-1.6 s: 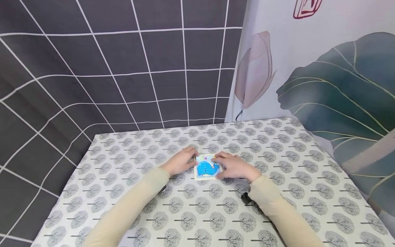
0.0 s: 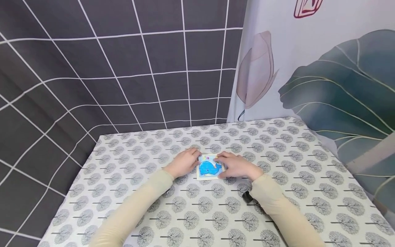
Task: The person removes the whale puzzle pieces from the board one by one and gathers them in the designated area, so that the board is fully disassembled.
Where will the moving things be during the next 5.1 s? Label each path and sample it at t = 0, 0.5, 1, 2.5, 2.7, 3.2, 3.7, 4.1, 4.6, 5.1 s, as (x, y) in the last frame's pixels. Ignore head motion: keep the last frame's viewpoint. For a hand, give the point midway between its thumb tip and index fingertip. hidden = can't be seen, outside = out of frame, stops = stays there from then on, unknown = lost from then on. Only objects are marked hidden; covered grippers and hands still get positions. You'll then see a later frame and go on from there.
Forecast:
light blue corner puzzle piece: (202, 158) (201, 158) (197, 156) (147, 150) stops
left hand: (204, 160) (204, 158) (199, 155) (147, 147) (144, 148) (145, 146) (146, 145) (146, 146) (146, 146) (158, 142)

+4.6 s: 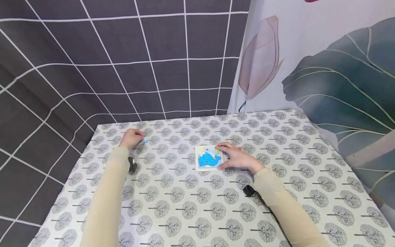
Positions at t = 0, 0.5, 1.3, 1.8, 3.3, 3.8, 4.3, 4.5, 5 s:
puzzle piece with purple spot: (207, 150) (207, 150) (207, 150) (207, 150) (208, 150) (209, 149) (207, 149) (203, 147) (181, 137)
left hand: (145, 137) (157, 133) (201, 148) (207, 154) (209, 153) (210, 153) (206, 150) (202, 146) (179, 136)

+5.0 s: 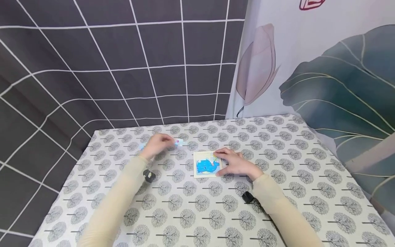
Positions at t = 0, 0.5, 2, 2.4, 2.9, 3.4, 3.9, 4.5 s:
puzzle piece with purple spot: (179, 142) (160, 134) (154, 144) stops
left hand: (177, 142) (157, 134) (150, 144) (147, 145) (147, 145) (146, 145) (145, 142) (150, 141)

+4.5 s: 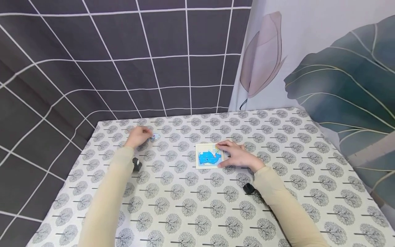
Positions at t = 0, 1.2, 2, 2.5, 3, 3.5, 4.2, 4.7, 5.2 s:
left hand: (153, 134) (206, 142) (216, 151) stops

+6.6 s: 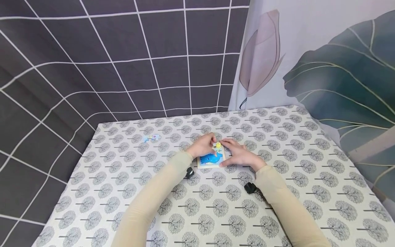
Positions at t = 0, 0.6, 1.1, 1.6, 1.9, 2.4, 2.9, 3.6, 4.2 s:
puzzle piece with yellow sun: (218, 145) (219, 146) (219, 145) (219, 145) (219, 145) (219, 145) (220, 143) (201, 137) (177, 137)
left hand: (219, 149) (220, 148) (220, 148) (221, 146) (220, 146) (221, 147) (221, 144) (202, 136) (177, 137)

